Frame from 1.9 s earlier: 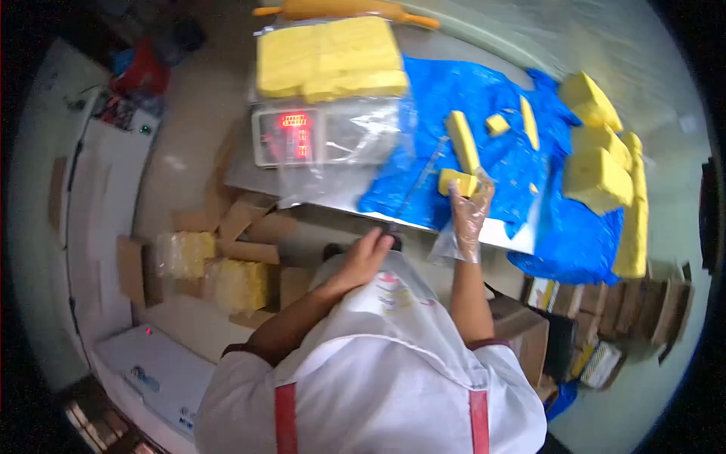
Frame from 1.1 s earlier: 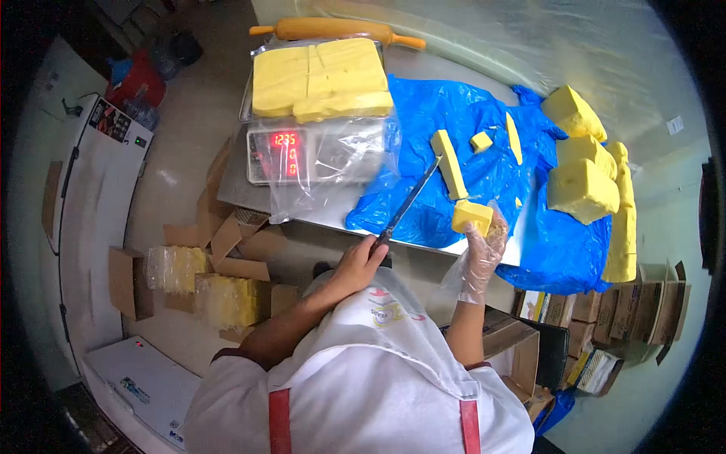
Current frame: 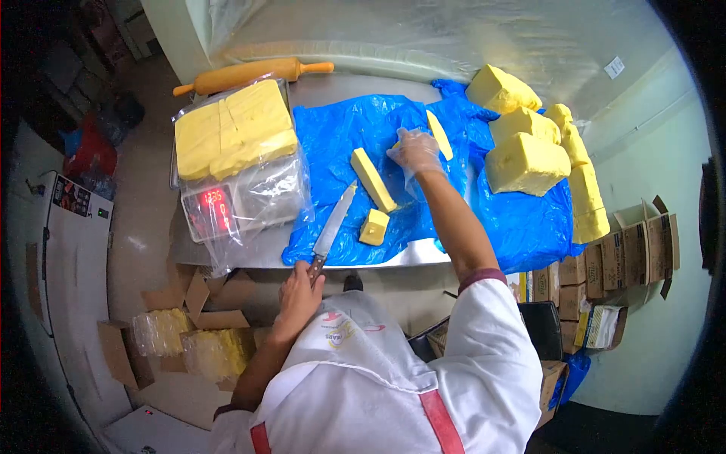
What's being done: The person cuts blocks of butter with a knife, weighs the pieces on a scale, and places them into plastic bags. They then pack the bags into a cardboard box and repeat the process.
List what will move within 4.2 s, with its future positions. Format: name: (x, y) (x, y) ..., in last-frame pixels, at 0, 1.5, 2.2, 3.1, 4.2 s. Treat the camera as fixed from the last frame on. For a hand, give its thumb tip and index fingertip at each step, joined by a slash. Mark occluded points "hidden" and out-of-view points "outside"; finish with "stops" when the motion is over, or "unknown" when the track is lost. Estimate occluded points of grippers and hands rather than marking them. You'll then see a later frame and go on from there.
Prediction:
knife with wooden handle: (332, 230) (263, 272) (263, 272) (263, 272) (331, 252)
short butter block: (374, 227) (374, 227) (374, 227) (374, 227) (400, 236)
small butter cube: hidden (209, 193) (183, 188) stops
left hand: (322, 278)/(308, 267) (208, 259)/(207, 245) (217, 259)/(218, 253) (230, 308)/(206, 289) (317, 304)/(320, 317)
right hand: (397, 149)/(405, 138) (213, 198)/(213, 193) (188, 197)/(192, 190) (303, 268)/(301, 247) (405, 235)/(399, 225)

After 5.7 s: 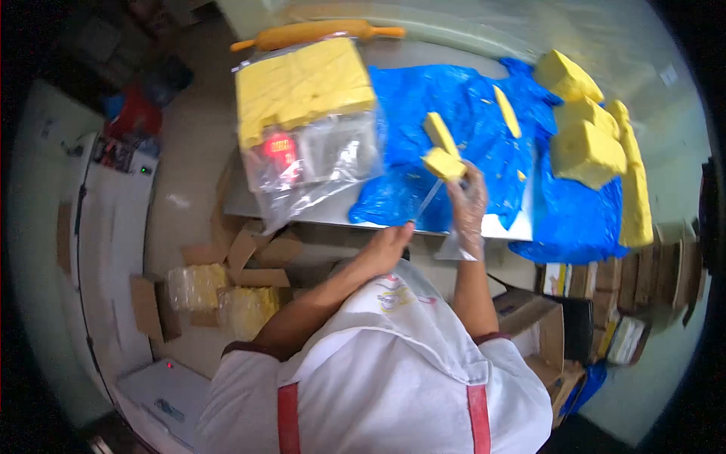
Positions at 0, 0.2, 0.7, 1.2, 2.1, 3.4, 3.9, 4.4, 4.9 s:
knife with wooden handle: (422, 208) (431, 207) (427, 205) (405, 213) (412, 206) stops
cut butter cube: hidden hidden (472, 199) (434, 218) (269, 129) stops
long thin butter slice: (507, 111) (507, 111) (507, 111) (507, 111) (507, 111) (507, 111) (507, 111) (502, 97) (547, 114)
left hand: (411, 226)/(410, 225) (416, 227)/(412, 218) (416, 228)/(400, 235) (364, 266)/(354, 253) (275, 219)/(281, 205) (417, 318)/(411, 311) (403, 265)/(394, 261) (362, 257)/(357, 261) (357, 256)/(353, 260)
right hand: (447, 180)/(460, 163) (446, 192)/(459, 180) (488, 210)/(492, 184) (440, 228)/(446, 201) (267, 138)/(275, 131) (480, 244)/(500, 223) (532, 159)/(540, 151) (501, 106)/(505, 101) (546, 109)/(551, 100)

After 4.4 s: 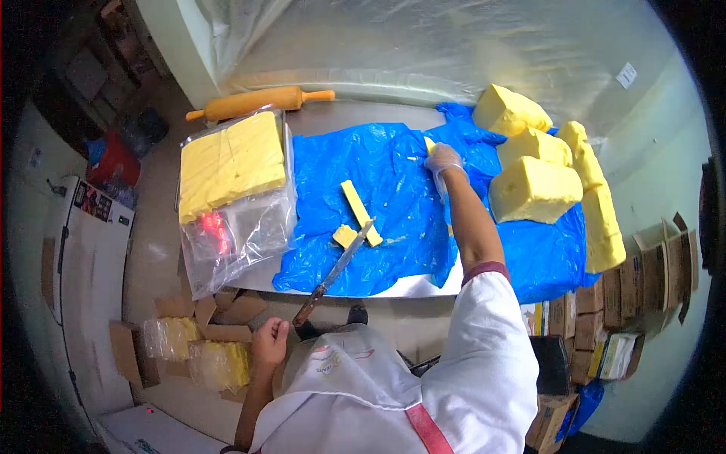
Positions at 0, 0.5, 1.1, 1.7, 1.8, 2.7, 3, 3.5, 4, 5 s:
clear plastic bag of butter: (234, 182) (234, 182) (234, 182) (234, 182) (234, 182) (229, 184) (226, 182) (222, 182) (221, 180) (214, 189)
long thin butter slice: (432, 149) (474, 161) (472, 188) (472, 203) (435, 261) (253, 298) (237, 234) (237, 205) (248, 193) (237, 199)
left hand: (285, 321)/(283, 324) (285, 320)/(283, 323) (278, 316)/(278, 319) (271, 320)/(270, 322) (272, 321)/(271, 323) (206, 280)/(209, 270) (207, 280)/(210, 271) (208, 283)/(214, 272) (212, 284)/(218, 270) (194, 326)/(195, 318)
right hand: (431, 158)/(436, 152) (471, 156)/(479, 144) (469, 174)/(473, 158) (470, 232)/(476, 200) (429, 283)/(426, 247) (246, 307)/(262, 279) (224, 247)/(249, 228) (229, 206)/(257, 197) (238, 196)/(273, 186) (224, 224)/(253, 211)

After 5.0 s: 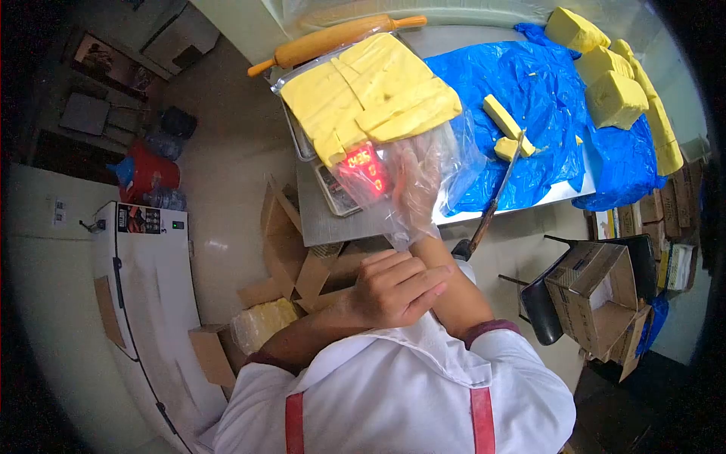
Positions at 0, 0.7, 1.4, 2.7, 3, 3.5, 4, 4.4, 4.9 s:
clear plastic bag of butter: (372, 113) (371, 98) (371, 98) (376, 114) stops
long thin butter slice: (413, 118) (420, 114) (419, 117) (530, 209) (571, 139) (570, 136) (579, 141) (557, 125) (558, 128)
left hand: (439, 284)/(447, 270) (472, 88)/(463, 92) (481, 104)/(453, 106) (410, 29)/(411, 26) (211, 138)/(227, 128) (307, 292)/(313, 288) (315, 282)/(319, 276) (333, 276)/(338, 272) (326, 278)/(330, 274)
right hand: (407, 150)/(428, 131) (420, 122)/(439, 107) (403, 123)/(426, 115) (538, 208)/(543, 183) (577, 135)/(585, 108) (574, 133)/(570, 123) (579, 138)/(582, 132) (555, 133)/(558, 123) (570, 153)/(570, 138)

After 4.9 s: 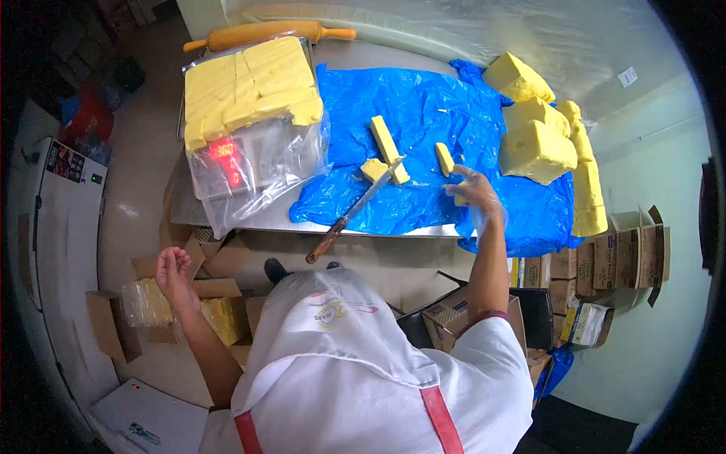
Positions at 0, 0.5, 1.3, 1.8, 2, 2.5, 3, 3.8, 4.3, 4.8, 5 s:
clear plastic bag of butter: (253, 111) (253, 111) (253, 111) (253, 111) (246, 109) (243, 106) (244, 104) (241, 113) (241, 113) (237, 110) (238, 108)
small broken butter scrap: hidden (427, 144) (424, 145) (335, 218) (255, 195) (203, 152) (199, 155) (258, 184) hidden hidden hidden
left hand: (168, 251)/(173, 249) (166, 254)/(172, 251) (170, 249)/(176, 248) (233, 227)/(219, 199) (227, 216)/(234, 201) (227, 215)/(230, 203) (240, 210)/(240, 200) (143, 187)/(151, 177) (173, 160)/(187, 158) (198, 134)/(214, 138) (199, 132)/(215, 137)
right hand: (449, 188)/(455, 175) (472, 141)/(470, 134) (429, 154)/(420, 138) (347, 211)/(336, 201) (264, 198)/(263, 181) (200, 159)/(203, 153) (202, 145)/(206, 139) (261, 205)/(269, 185) (225, 180)/(230, 160) (201, 175)/(200, 157) (198, 173)/(194, 157)

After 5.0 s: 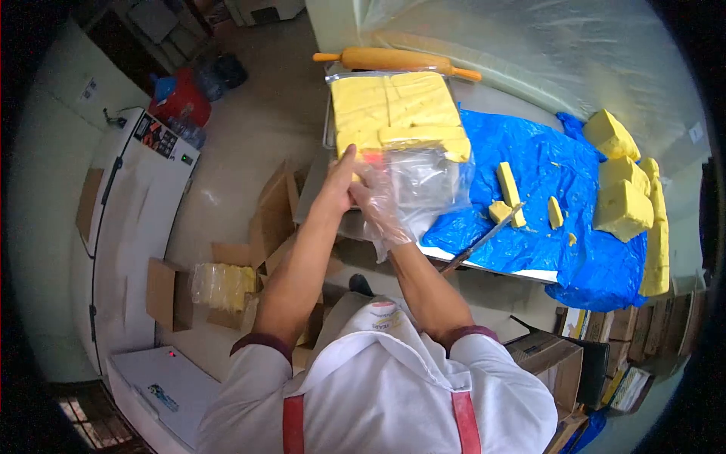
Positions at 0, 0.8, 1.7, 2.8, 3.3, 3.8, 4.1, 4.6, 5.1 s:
clear plastic bag of butter: (398, 132) (402, 132) (403, 123) (393, 130) (389, 110) (304, 312) (277, 365) (295, 337) (289, 325)
small broken butter scrap: hidden (432, 188) (472, 163) (612, 177) (582, 217) (487, 272) (328, 328) (333, 328) hidden
left hand: (354, 145)/(366, 152) (405, 241)/(406, 206) (490, 158)/(467, 155) (340, 219)/(345, 208) (361, 88)/(370, 85) (134, 381)/(131, 343) (260, 376)/(263, 373) (291, 343)/(294, 340) (295, 330)/(295, 331)
right hand: (355, 184)/(351, 167) (428, 188)/(433, 178) (473, 158)/(474, 147) (612, 196)/(616, 174) (589, 231)/(594, 211) (499, 288)/(498, 257) (338, 334)/(330, 321) (333, 329)/(333, 318) (345, 327)/(348, 324)

